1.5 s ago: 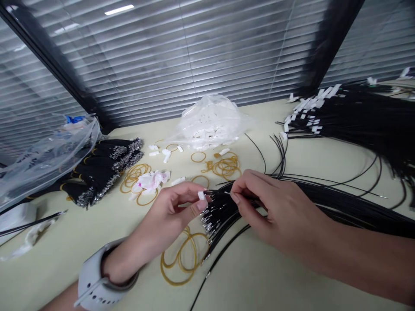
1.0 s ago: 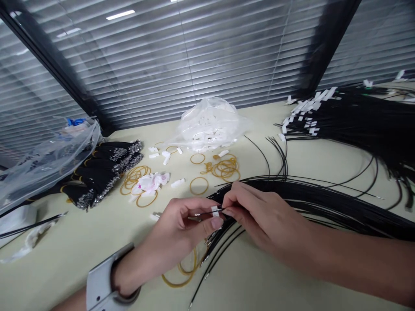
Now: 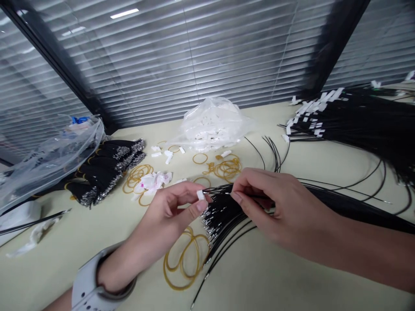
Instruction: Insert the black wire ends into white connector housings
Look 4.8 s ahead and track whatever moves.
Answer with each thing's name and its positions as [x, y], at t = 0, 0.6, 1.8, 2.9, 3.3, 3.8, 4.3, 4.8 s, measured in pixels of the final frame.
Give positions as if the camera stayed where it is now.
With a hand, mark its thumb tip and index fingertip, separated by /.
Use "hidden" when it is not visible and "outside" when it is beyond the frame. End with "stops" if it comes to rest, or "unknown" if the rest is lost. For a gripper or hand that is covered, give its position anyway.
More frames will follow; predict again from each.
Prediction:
white connector housing: [200, 195] [203, 198] [204, 204] [214, 211] [215, 212] [215, 213] [215, 213] [220, 213]
black wire with metal tip: [228, 194] [231, 195] [233, 206] [224, 199] [223, 209] [222, 210] [222, 212] [226, 213]
left hand: [213, 202]/[209, 193] [215, 205]/[211, 197] [216, 211]/[212, 205] [224, 220]/[222, 215] [224, 218]/[225, 213] [224, 220]/[225, 212] [225, 222]/[226, 211] [225, 219]/[224, 225]
right hand: [243, 196]/[245, 203] [244, 197]/[245, 201] [247, 207]/[248, 212] [237, 201]/[232, 206] [235, 206]/[228, 215] [235, 206]/[223, 214] [235, 207]/[225, 215] [240, 212]/[224, 214]

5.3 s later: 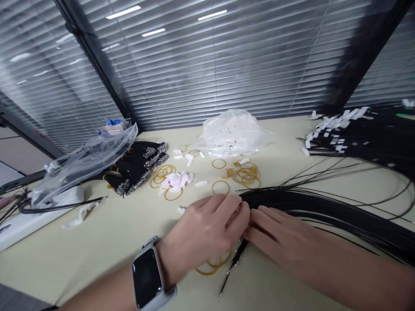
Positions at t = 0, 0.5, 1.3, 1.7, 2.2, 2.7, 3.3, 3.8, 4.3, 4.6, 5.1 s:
black wire with metal tip: hidden hidden [249, 212] [249, 210] [253, 202] [256, 207] [255, 211] [250, 218] [251, 214] [251, 210] [254, 208]
bundle of black wires with metal tips: [318, 206] [324, 207] [333, 208] stops
left hand: [233, 221]/[246, 206] [232, 218]/[243, 207] [231, 210]/[239, 201] [236, 201]/[240, 196] [238, 202]/[237, 196] [238, 200]/[235, 194] [246, 206]/[241, 202] [249, 209]/[242, 204] [246, 204]/[239, 199] stops
right hand: [262, 233]/[245, 227] [264, 226]/[256, 230] [262, 209]/[255, 217] [262, 208]/[252, 214] [265, 200]/[262, 206] [269, 207]/[269, 214] [266, 209]/[265, 217] [263, 215]/[261, 223] [267, 210]/[258, 215] [265, 209]/[257, 210] [263, 204]/[253, 195]

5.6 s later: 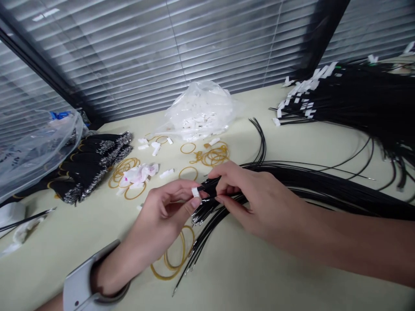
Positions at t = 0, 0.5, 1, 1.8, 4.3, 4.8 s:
white connector housing: [195, 193] [195, 194] [197, 198] [199, 201] hidden hidden
black wire with metal tip: [213, 199] [211, 202] [211, 207] [205, 214] hidden hidden
left hand: [206, 198]/[203, 191] [208, 199]/[205, 192] [209, 202]/[207, 197] [213, 204]/[207, 200] unknown
right hand: [226, 194]/[212, 184] [224, 198]/[208, 187] [223, 205]/[208, 190] [219, 210]/[214, 217] [201, 147]/[193, 142] [158, 176]/[166, 177]

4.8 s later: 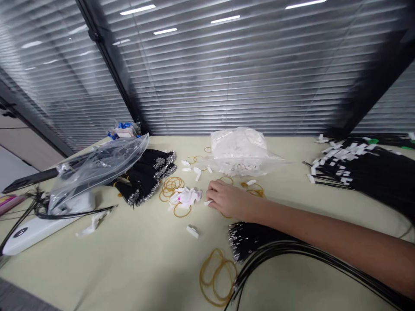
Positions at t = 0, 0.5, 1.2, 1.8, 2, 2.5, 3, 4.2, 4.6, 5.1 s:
white connector housing: [209, 203] [240, 200] [235, 209] [230, 210] [229, 211] [231, 211] [232, 212] [234, 214] stops
right hand: [211, 202]/[213, 204] [249, 205]/[246, 204] [258, 239]/[257, 241] [256, 211]/[254, 216] [258, 215]/[258, 219] [260, 214]/[259, 219] [259, 216]/[257, 220] [257, 214]/[252, 218] [260, 214]/[254, 219] [259, 217]/[256, 220]

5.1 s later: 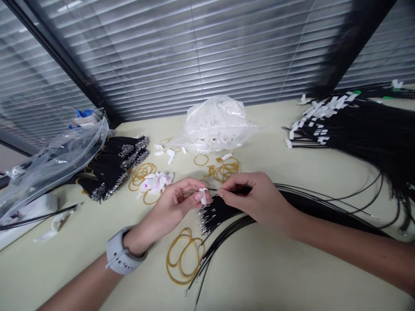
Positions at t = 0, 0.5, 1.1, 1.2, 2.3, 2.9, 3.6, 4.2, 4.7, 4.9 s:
white connector housing: [203, 196] [203, 196] [203, 198] [204, 198] [197, 193] [193, 201] [195, 200] [193, 201] [192, 201] [189, 198]
left hand: [205, 195]/[207, 192] [206, 193]/[207, 190] [208, 196]/[208, 194] [207, 195]/[208, 194] [200, 189]/[207, 188] [212, 199]/[209, 206] [217, 198]/[214, 201] [216, 198]/[213, 200] [214, 196]/[214, 199] [212, 195]/[211, 197]

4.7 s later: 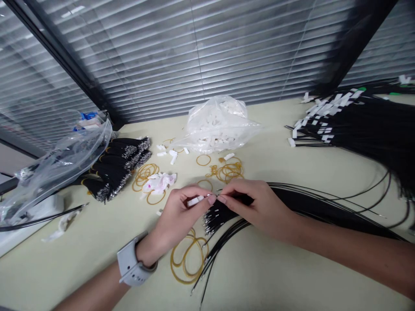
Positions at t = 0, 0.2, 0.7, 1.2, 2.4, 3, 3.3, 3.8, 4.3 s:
white connector housing: [195, 200] [192, 198] [206, 190] [207, 196] [208, 198] [208, 198] [209, 198] [211, 200] [212, 201]
left hand: [217, 196]/[217, 198] [215, 194]/[214, 197] [206, 190]/[212, 182] [208, 194]/[211, 186] [213, 198]/[214, 190] [216, 199]/[216, 192] [217, 201]/[217, 192] [219, 202]/[219, 194] [220, 203]/[219, 197]
right hand: [224, 198]/[222, 202] [225, 197]/[223, 201] [228, 196]/[227, 201] [230, 200]/[232, 206] [230, 202]/[231, 206] [229, 199]/[228, 203] stops

